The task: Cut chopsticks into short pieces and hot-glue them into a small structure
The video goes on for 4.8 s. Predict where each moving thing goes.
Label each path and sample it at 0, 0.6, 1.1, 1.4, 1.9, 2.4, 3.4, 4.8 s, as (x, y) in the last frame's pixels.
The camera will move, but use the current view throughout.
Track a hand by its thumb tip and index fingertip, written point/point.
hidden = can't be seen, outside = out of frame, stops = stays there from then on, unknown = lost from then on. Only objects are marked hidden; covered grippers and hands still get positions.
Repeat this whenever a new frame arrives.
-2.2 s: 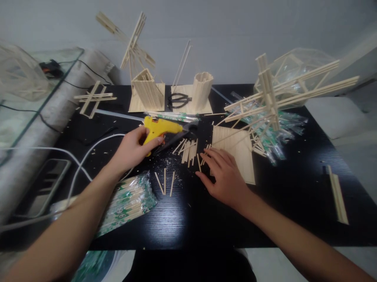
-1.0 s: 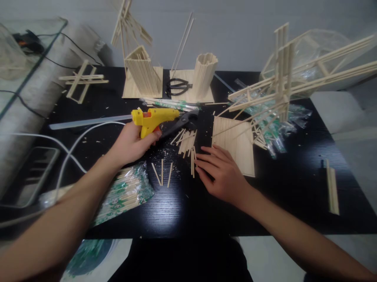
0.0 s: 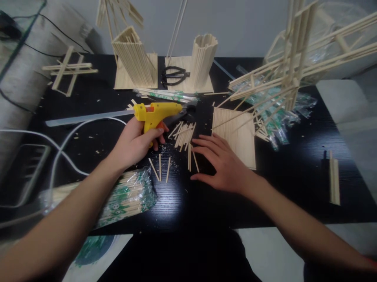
yellow hot glue gun: (155, 113) (157, 118) (159, 118) (162, 126) (164, 141) (163, 137) (160, 132) (154, 114)
short wooden chopstick piece: (195, 159) (200, 160) (194, 159) (193, 158) (193, 157) (196, 151) (195, 154) (196, 155)
left hand: (166, 132)/(166, 129) (157, 140)/(164, 132) (159, 140)/(165, 132) (160, 144)/(166, 139) (167, 152)/(164, 152) (163, 145)/(155, 155) (162, 140)/(148, 152) (158, 123)/(141, 133)
right hand: (192, 176)/(190, 152) (211, 169)/(190, 155) (198, 171)/(190, 153) (194, 170)/(190, 150) (194, 171)/(193, 149) (197, 169)/(203, 144) (196, 172)/(202, 146) (198, 169)/(197, 146)

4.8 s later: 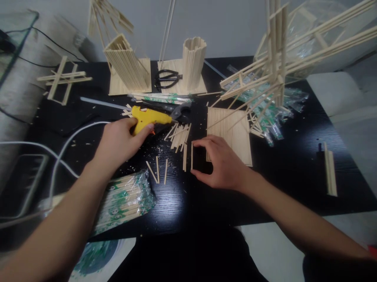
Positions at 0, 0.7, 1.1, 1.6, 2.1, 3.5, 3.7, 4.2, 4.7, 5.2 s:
short wooden chopstick piece: (192, 156) (190, 158) (191, 158) (191, 158) (192, 158) (191, 156) (192, 158) (188, 164) stops
left hand: (153, 126)/(137, 137) (178, 159)/(182, 150) (185, 172)/(190, 148) (186, 171)/(191, 144) (189, 175)/(189, 144) (188, 176)/(190, 142) (184, 174)/(187, 143) (184, 177)/(190, 149) stops
right hand: (195, 170)/(192, 147) (191, 172)/(188, 152) (193, 170)/(188, 152) (193, 170)/(189, 153) (195, 171)/(193, 156) (194, 174)/(199, 149) (194, 174)/(195, 150) (191, 178)/(186, 157) stops

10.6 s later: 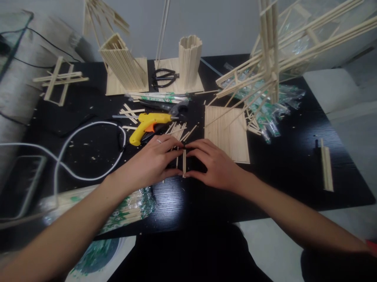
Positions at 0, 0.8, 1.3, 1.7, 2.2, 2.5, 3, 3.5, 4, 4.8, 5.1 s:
yellow hot glue gun: (150, 121) (150, 121) (150, 120) (137, 103) (149, 138) (149, 140) (150, 145) (154, 146) (163, 149) (146, 135) (144, 121)
short wooden chopstick piece: (185, 163) (185, 168) (184, 164) (183, 161) (187, 155) (187, 154) (187, 154) (187, 154) (189, 154) (186, 155) (185, 155)
short wooden chopstick piece: (183, 163) (183, 167) (184, 163) (182, 160) (186, 154) (186, 154) (186, 153) (187, 153) (189, 152) (186, 154) (185, 154)
left hand: (181, 171)/(186, 154) (174, 150)/(175, 145) (152, 126)/(138, 135) (144, 121)/(140, 119) (150, 154)/(141, 155) unknown
right hand: (184, 177)/(185, 159) (185, 174)/(186, 158) (192, 164)/(185, 153) (191, 162)/(188, 159) (196, 153)/(195, 156) stops

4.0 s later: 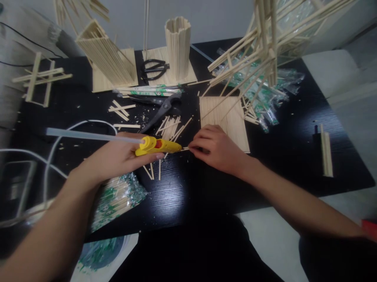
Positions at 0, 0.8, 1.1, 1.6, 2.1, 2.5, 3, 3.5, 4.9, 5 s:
yellow hot glue gun: (157, 146) (138, 132) (135, 117) (147, 123) (150, 123) (154, 118) (148, 117) stops
left hand: (161, 156)/(150, 157) (142, 144)/(132, 146) (136, 129)/(132, 118) (141, 137)/(142, 122) (142, 136)/(143, 121) (146, 130)/(148, 118) (173, 153)/(174, 152) (174, 153)/(173, 157) (173, 151)/(177, 149) (173, 151)/(175, 152)

